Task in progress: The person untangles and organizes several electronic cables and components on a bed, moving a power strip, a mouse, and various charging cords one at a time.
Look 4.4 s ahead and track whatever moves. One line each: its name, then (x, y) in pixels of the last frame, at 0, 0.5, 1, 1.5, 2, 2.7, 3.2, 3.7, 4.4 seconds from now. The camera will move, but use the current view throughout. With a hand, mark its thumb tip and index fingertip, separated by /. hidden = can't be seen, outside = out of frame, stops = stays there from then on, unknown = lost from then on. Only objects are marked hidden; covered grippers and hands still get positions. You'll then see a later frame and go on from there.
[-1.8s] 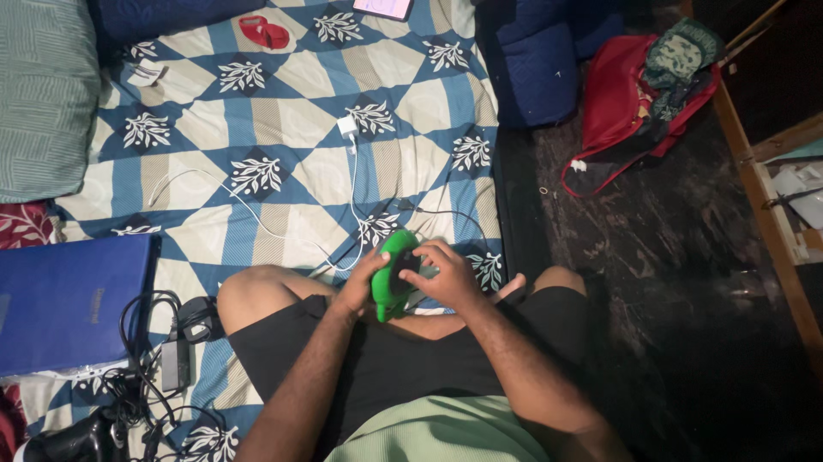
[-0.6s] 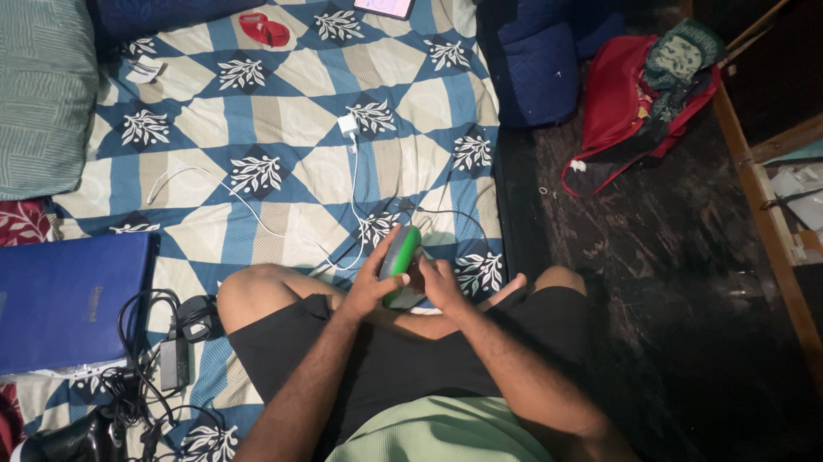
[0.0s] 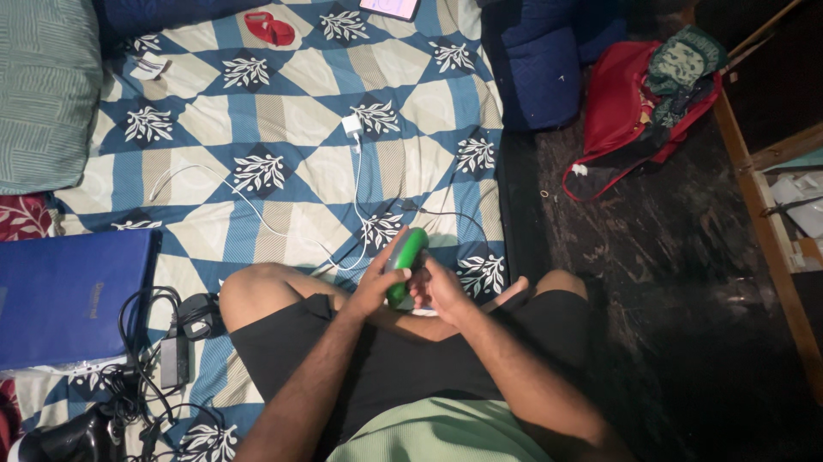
left hand: (405, 275)/(405, 229) (392, 261)/(399, 236) (390, 254)/(406, 254) (389, 254)/(403, 248) (376, 251)/(396, 249) (383, 256)/(395, 241) (397, 266)/(402, 230) (396, 268)/(399, 231) (415, 293)/(407, 234)
right hand: (426, 255)/(416, 283) (413, 279)/(413, 243) (413, 285)/(409, 248) (412, 281)/(416, 246) (409, 274)/(413, 242) (406, 282)/(416, 248) (406, 275)/(425, 254) (407, 267)/(424, 265) (418, 264)/(401, 279)

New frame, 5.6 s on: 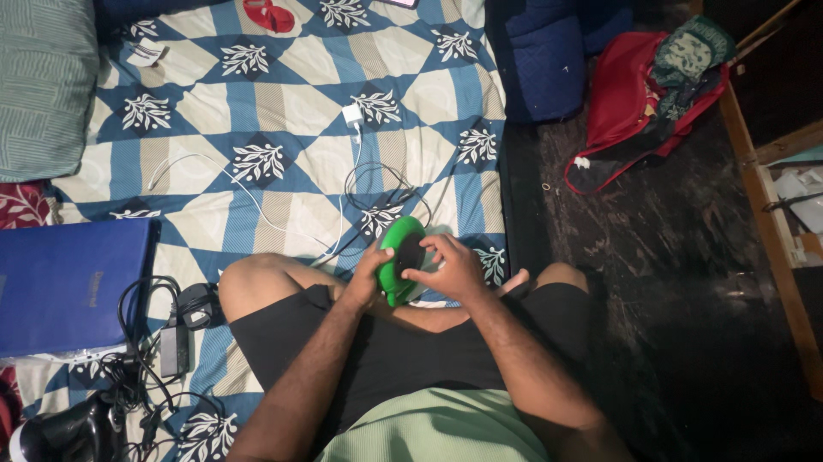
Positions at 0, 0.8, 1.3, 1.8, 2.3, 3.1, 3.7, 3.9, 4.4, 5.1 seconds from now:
left hand: (388, 252)/(401, 235) (407, 270)/(402, 219) (395, 256)/(400, 222) (395, 260)/(400, 221) (402, 263)/(398, 219) (394, 256)/(404, 233) (395, 255)/(406, 232) (397, 258)/(404, 226) (406, 266)/(403, 221) (396, 253)/(400, 221)
right hand: (404, 276)/(424, 245) (424, 245)/(410, 271) (409, 271)/(422, 241) (407, 266)/(420, 266) (421, 248)/(412, 271) (409, 271)/(422, 240) (408, 270)/(425, 244) (410, 268)/(427, 247) (427, 251)/(413, 272) (408, 273)/(419, 241)

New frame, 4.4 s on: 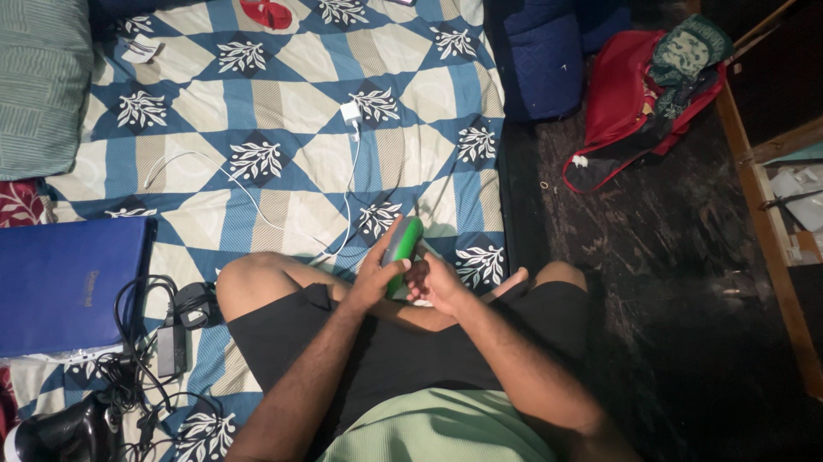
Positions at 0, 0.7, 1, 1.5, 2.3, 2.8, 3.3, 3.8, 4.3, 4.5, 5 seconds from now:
green round extension cord reel: (403, 252) (400, 255) (401, 256) (402, 256) (399, 253) (393, 244) (443, 181) (435, 109) (423, 108) stops
white charger with cable: (350, 112) (350, 112) (350, 112) (350, 112) (350, 112) (350, 112) (350, 112) (350, 112) (347, 108) (351, 108) (409, 167)
left hand: (405, 265)/(401, 220) (394, 252)/(398, 220) (396, 255)/(401, 222) (395, 255)/(403, 224) (387, 249)/(392, 225) (360, 234)/(381, 226) (386, 223)/(408, 227) (415, 224)/(420, 232) (429, 239)/(426, 238) (428, 241)/(426, 238) (432, 243)/(434, 237)
right hand: (425, 250)/(411, 271) (406, 272)/(417, 240) (407, 274)/(422, 244) (405, 269)/(423, 247) (406, 255)/(418, 247) (423, 246)/(409, 249) (458, 184)/(451, 193) (445, 112)/(445, 120) (362, 128)/(373, 125) (368, 126)/(376, 125) (427, 185)/(422, 186)

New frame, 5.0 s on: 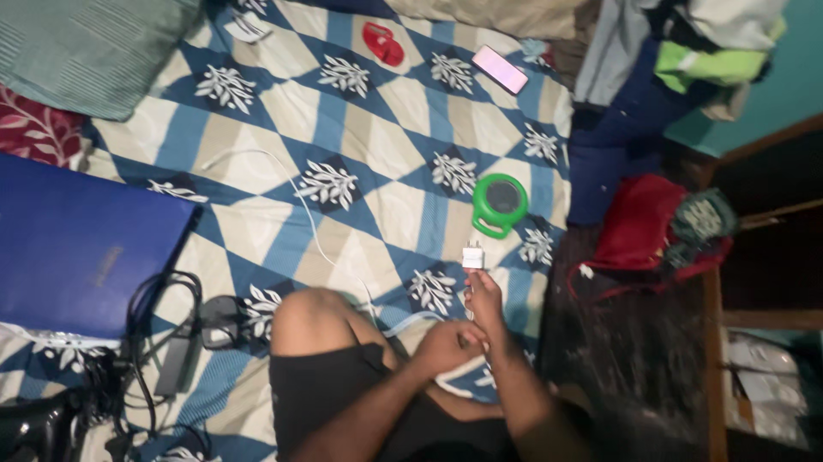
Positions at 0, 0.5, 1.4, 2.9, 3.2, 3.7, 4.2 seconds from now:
white charger with cable: (473, 258) (475, 323) (446, 335) (466, 351) (463, 348) (408, 306) (391, 297)
left hand: (483, 349)/(482, 341) (449, 315)/(446, 296) (433, 311)/(440, 317) (456, 334)/(457, 330) (452, 331)/(455, 326) (387, 289)/(393, 274) (373, 279)/(367, 271)
right hand: (472, 274)/(466, 271) (473, 328)/(466, 330) (475, 338)/(460, 335) (464, 351)/(457, 353) (460, 351)/(452, 351) (481, 350)/(478, 343) (519, 343)/(516, 339)

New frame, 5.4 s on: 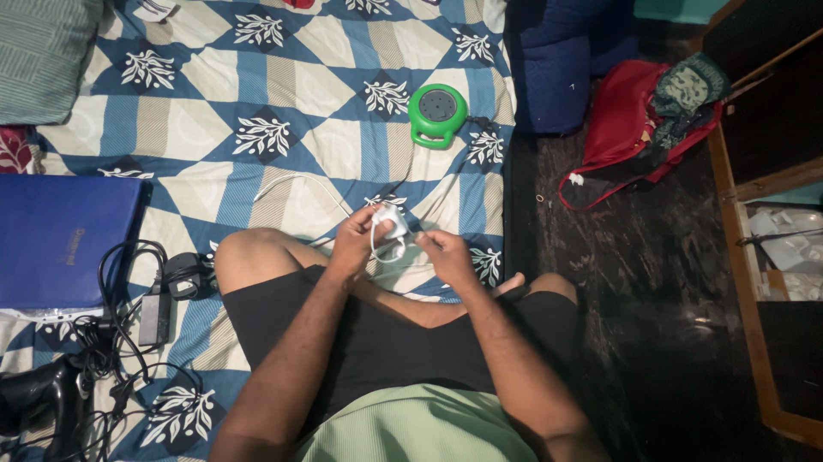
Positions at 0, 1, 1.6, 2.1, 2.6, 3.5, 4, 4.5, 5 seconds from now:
white charger with cable: (390, 225) (372, 219) (363, 207) (364, 209) (366, 208) (411, 260) (388, 226) (363, 210) (395, 230)
left hand: (389, 223)/(392, 211) (372, 213)/(372, 211) (368, 206)/(363, 201) (355, 202)/(358, 196) (358, 204)/(364, 196) (411, 268)/(419, 247) (385, 224)/(386, 212) (371, 209)/(358, 199) (398, 239)/(391, 218)
right hand: (418, 238)/(417, 243) (420, 245)/(422, 243) (392, 266)/(392, 257) (398, 264)/(399, 260) (397, 265)/(398, 260) (440, 235)/(437, 231) (404, 249)/(399, 249) (382, 275)/(381, 251) (429, 244)/(430, 233)

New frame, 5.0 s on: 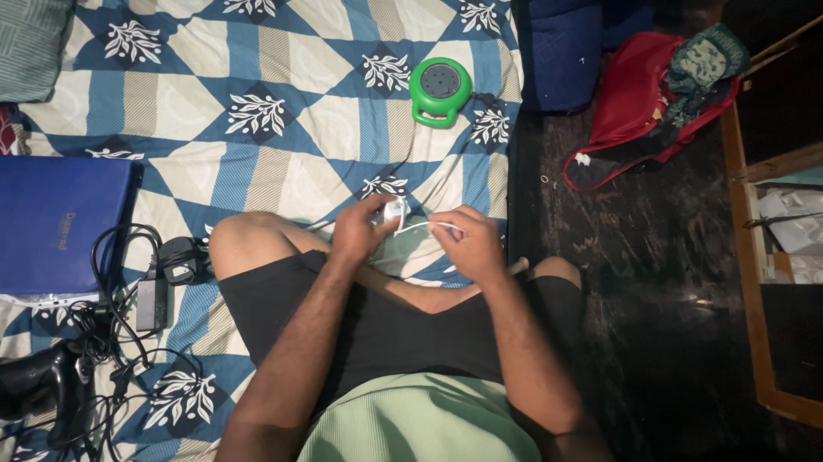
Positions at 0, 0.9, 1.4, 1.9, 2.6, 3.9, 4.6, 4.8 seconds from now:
white charger with cable: (395, 212) (361, 191) (393, 196) (420, 230) (405, 220) (419, 235) stops
left hand: (399, 222)/(392, 199) (356, 187)/(354, 174) (392, 201)/(385, 180) (422, 238)/(428, 223) (410, 217)/(412, 203) (419, 241)/(424, 229) (416, 233)/(427, 218) (416, 232)/(421, 214)
right hand: (431, 227)/(432, 216) (403, 236)/(401, 229) (414, 229)/(414, 224) (438, 218)/(435, 214) (428, 217)/(419, 220) (421, 226)/(423, 224) (426, 215)/(409, 212) (428, 215)/(415, 209)

